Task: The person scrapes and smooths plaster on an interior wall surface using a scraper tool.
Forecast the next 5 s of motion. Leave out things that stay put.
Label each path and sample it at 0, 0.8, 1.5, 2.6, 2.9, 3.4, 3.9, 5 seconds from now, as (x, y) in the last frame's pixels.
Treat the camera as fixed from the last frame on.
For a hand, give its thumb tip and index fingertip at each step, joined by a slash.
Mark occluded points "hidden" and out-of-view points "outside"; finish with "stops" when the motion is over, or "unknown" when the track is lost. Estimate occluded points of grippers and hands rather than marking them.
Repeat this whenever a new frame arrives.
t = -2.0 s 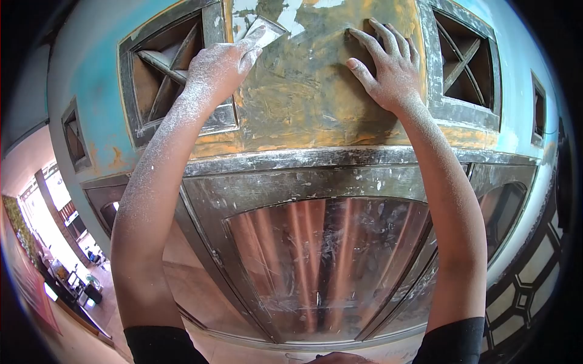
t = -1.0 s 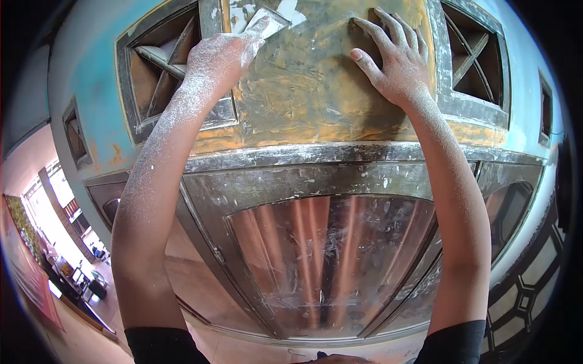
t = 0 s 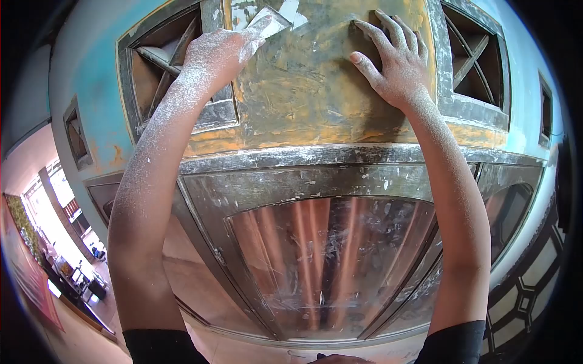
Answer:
metal scraper with wooden handle: (258, 29) (242, 29) (246, 14) (258, 8) (259, 6) (260, 7) (260, 7) outside
left hand: (249, 45)/(241, 39) (235, 40)/(236, 18) (234, 12)/outside (249, 2)/outside (252, 0)/outside outside (250, 3)/outside outside

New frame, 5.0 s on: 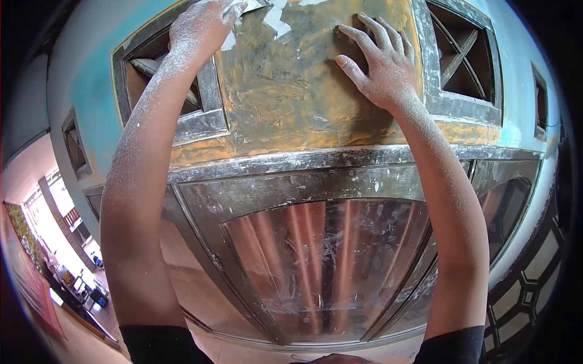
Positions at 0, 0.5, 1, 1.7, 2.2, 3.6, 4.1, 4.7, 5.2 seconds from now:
metal scraper with wooden handle: (245, 6) (246, 8) (246, 7) (224, 5) (311, 99) (319, 11) outside outside outside
left hand: (235, 7)/(223, 5) (236, 9)/(225, 9) (236, 14)/(221, 1) (221, 11)/(204, 6) (316, 86)/(305, 79) unknown

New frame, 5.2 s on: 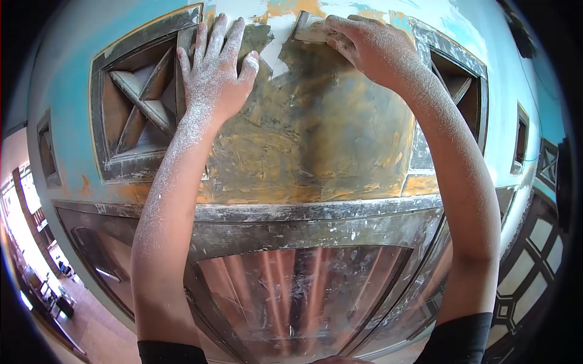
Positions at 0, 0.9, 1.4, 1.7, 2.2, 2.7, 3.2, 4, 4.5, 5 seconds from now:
metal scraper with wooden handle: (321, 31) (320, 28) (330, 25) (330, 28) (317, 29) (328, 22) (323, 26) (319, 41) (326, 32) (334, 36)
right hand: (334, 40)/(325, 24) (335, 36)/(321, 19) (342, 32)/(326, 17) (341, 34)/(324, 13) (327, 36)/(317, 15) (338, 30)/(327, 9) (336, 31)/(320, 14) (334, 54)/(327, 38) (342, 36)/(329, 20) (352, 48)/(336, 29)

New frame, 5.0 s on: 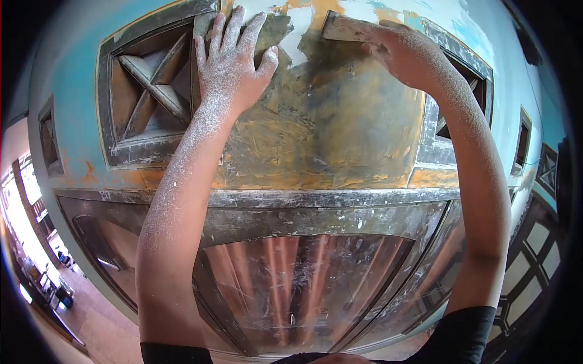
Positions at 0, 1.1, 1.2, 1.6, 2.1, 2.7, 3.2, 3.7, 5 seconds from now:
metal scraper with wooden handle: (351, 31) (366, 63) (365, 63) (364, 59) (357, 64) (369, 71) (389, 55) (381, 45) (378, 69)
right hand: (368, 43)/(353, 24) (367, 70)/(364, 55) (367, 69)/(365, 59) (368, 66)/(365, 58) (360, 74)/(360, 69) (374, 82)/(363, 56) (393, 66)/(383, 43) (385, 55)/(378, 41) (376, 80)/(368, 54)

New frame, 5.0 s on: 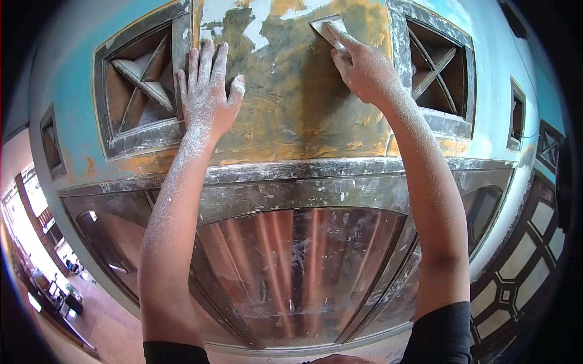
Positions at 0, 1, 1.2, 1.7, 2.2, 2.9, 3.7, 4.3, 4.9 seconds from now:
metal scraper with wooden handle: (338, 42) (288, 107) (260, 109) (232, 115) (228, 113) (202, 98) (204, 90) stops
right hand: (337, 51)/(329, 31) (290, 121)/(286, 89) (261, 121)/(260, 92) (232, 117)/(233, 80) (236, 109)/(229, 82) (324, 54)/(329, 24) (326, 53)/(332, 29) (325, 56)/(330, 32) (326, 60)/(330, 36)

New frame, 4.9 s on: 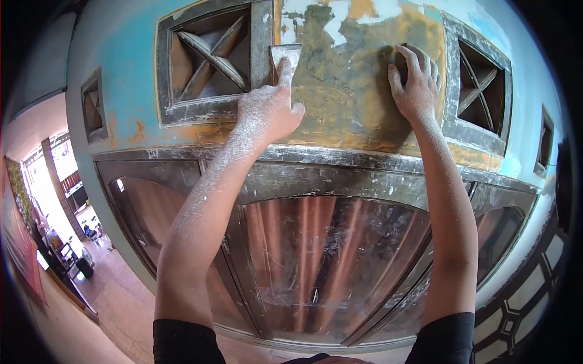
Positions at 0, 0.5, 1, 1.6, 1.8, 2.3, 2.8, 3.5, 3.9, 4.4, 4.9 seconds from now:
metal scraper with wooden handle: (284, 73) (284, 74) (256, 71) (252, 45) (252, 41) (254, 34) (254, 31) (277, 32) (265, 60) (329, 94) (353, 105)
left hand: (296, 107)/(280, 63) (299, 106)/(279, 65) (247, 98)/(255, 63) (231, 53)/(251, 36) (227, 45)/(259, 30) (223, 35)/(262, 25) (225, 35)/(261, 20) (246, 33)/(284, 21) (244, 78)/(266, 51) (329, 104)/(328, 79) (349, 92)/(347, 84)
right hand: (393, 66)/(399, 45) (399, 84)/(402, 60) (403, 97)/(407, 70) unknown

